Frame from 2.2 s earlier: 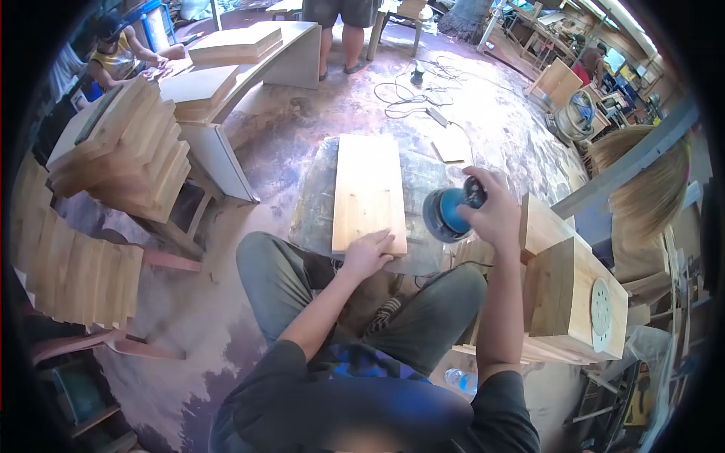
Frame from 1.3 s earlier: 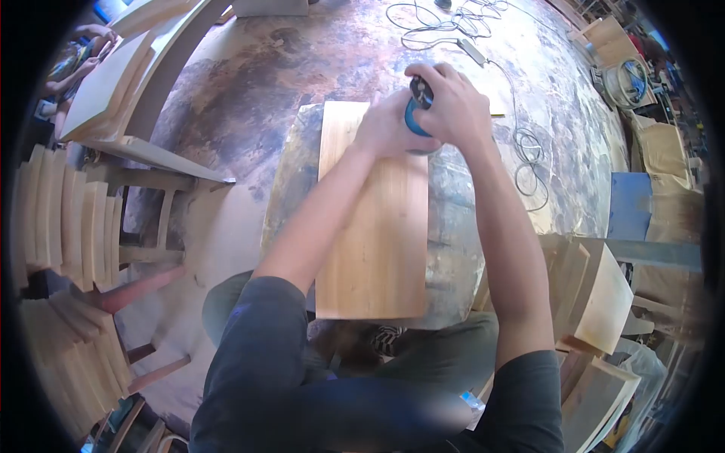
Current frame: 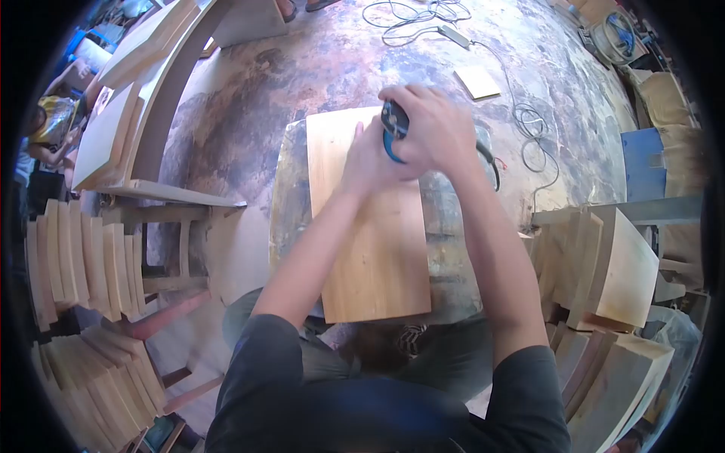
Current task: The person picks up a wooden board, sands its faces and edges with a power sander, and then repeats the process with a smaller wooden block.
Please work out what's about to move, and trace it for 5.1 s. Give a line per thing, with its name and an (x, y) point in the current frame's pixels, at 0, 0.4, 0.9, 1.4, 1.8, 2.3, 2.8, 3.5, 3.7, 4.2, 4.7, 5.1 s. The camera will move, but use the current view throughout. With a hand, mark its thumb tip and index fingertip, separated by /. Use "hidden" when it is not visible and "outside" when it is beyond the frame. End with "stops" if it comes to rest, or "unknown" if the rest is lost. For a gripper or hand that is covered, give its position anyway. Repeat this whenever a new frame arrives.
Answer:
blue and black power sander: (398, 137) (402, 117) (402, 333) (372, 93) (375, 84) (404, 259) (381, 207) (371, 267) (401, 343) (389, 240) (377, 155) (376, 348)
left hand: (427, 164)/(397, 117) (426, 141)/(395, 101) (417, 324)/(407, 283) (399, 119)/(370, 77) (398, 107)/(369, 69) (423, 270)/(401, 214) (398, 221)/(380, 166) (396, 273)/(377, 220) (411, 337)/(398, 299) (410, 261)/(390, 201) (405, 180)/(376, 134) (395, 343)/(380, 301)
right hand: (398, 127)/(388, 95) (402, 106)/(390, 77) (408, 337)/(395, 308) (370, 80)/(351, 56) (371, 69)/(354, 48) (408, 264)/(393, 232) (374, 210)/(366, 175) (371, 269)/(353, 240) (397, 354)/(380, 329) (386, 239)/(371, 202) (373, 138)/(358, 112) (372, 356)/(352, 336)

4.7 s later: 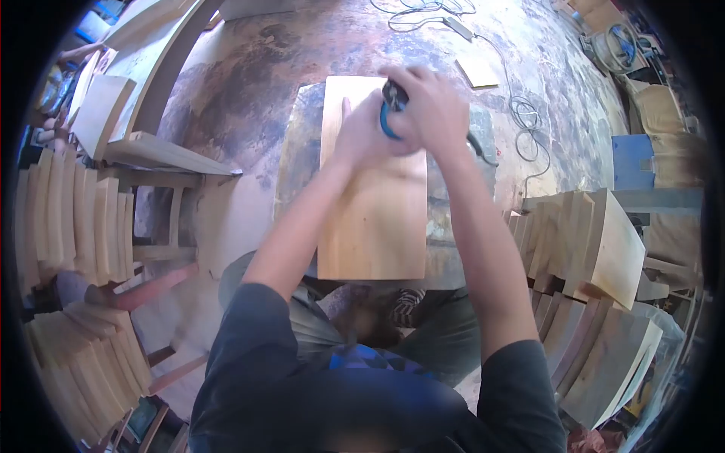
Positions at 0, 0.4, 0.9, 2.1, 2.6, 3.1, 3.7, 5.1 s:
blue and black power sander: (397, 114) (388, 303) (387, 117) (403, 236) (363, 73) (358, 78) (384, 211) (397, 301)
left hand: (420, 141)/(394, 99) (403, 304)/(390, 257) (408, 149)/(384, 103) (415, 251)/(405, 193) (385, 98)/(360, 63) (382, 96)/(350, 66) (408, 227)/(376, 186) (407, 300)/(390, 258)
right hand: (397, 97)/(385, 72) (390, 307)/(373, 281) (384, 100)/(369, 78) (401, 233)/(395, 201) (353, 55)/(349, 36) (350, 59)/(340, 37) (382, 208)/(374, 166) (395, 312)/(377, 280)

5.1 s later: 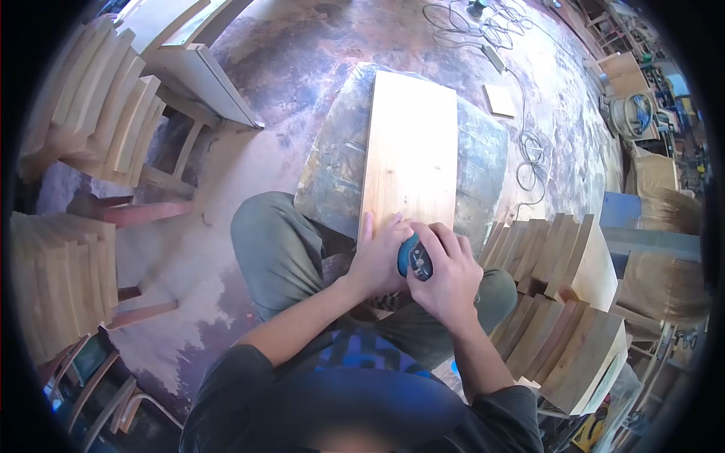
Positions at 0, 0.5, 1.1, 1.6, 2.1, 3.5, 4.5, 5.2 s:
blue and black power sander: (415, 257) (425, 218) (382, 70) (393, 51) (381, 100) (397, 129) (378, 215) (416, 53)
left hand: (415, 266)/(410, 223) (431, 231)/(423, 193) (403, 93)/(374, 58) (412, 71)/(386, 44) (402, 126)/(374, 90) (417, 155)/(391, 110) (392, 225)/(373, 180) (433, 76)/(403, 44)
right hand: (419, 261)/(415, 223) (427, 221)/(428, 189) (379, 54)/(382, 33) (393, 37)/(394, 16) (384, 87)/(386, 60) (402, 117)/(399, 89) (384, 215)/(378, 177) (416, 39)/(415, 18)

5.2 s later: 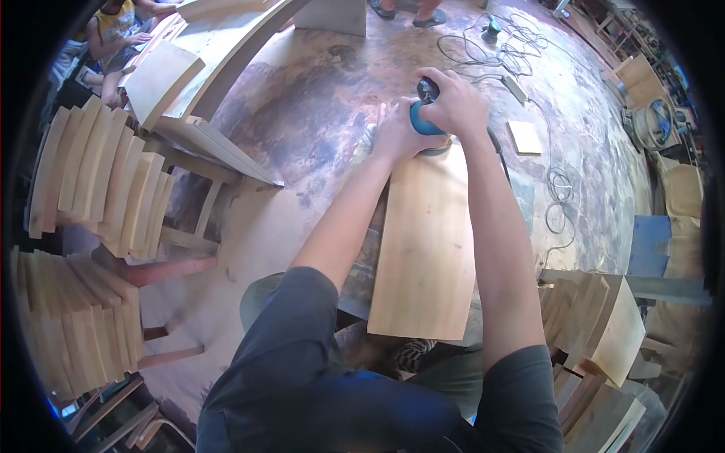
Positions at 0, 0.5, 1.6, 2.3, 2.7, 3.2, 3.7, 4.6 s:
blue and black power sander: (427, 116) (408, 298) (457, 133) (409, 240) (392, 330) (474, 135) (515, 183) (380, 242)
left hand: (448, 141)/(412, 102) (426, 306)/(404, 264) (468, 161)/(446, 116) (424, 255)/(402, 211) (350, 341)/(352, 329) (372, 310)/(363, 296) (349, 300)/(343, 262) (352, 295)/(341, 270)
right hand: (425, 99)/(421, 72) (412, 303)/(409, 275) (457, 115)/(458, 90) (410, 239)/(409, 208) (399, 337)/(383, 311) (488, 112)/(492, 66) (525, 159)/(515, 79) (398, 221)/(356, 135)

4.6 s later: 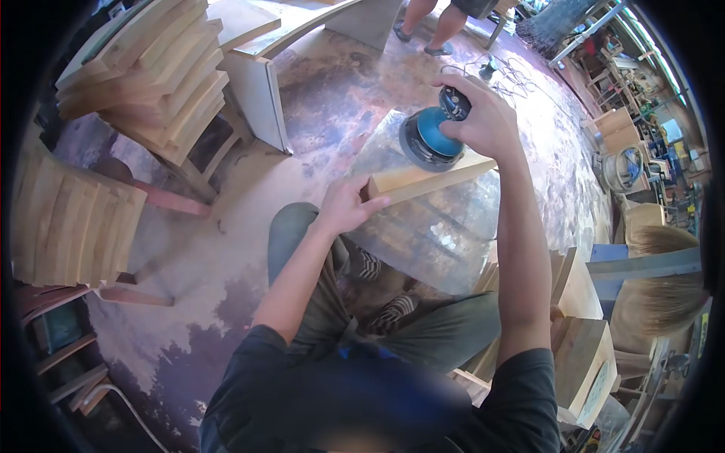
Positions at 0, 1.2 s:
blue and black power sander: (436, 133) (405, 189)
right hand: (449, 121)/(439, 80) (422, 177)/(405, 134)

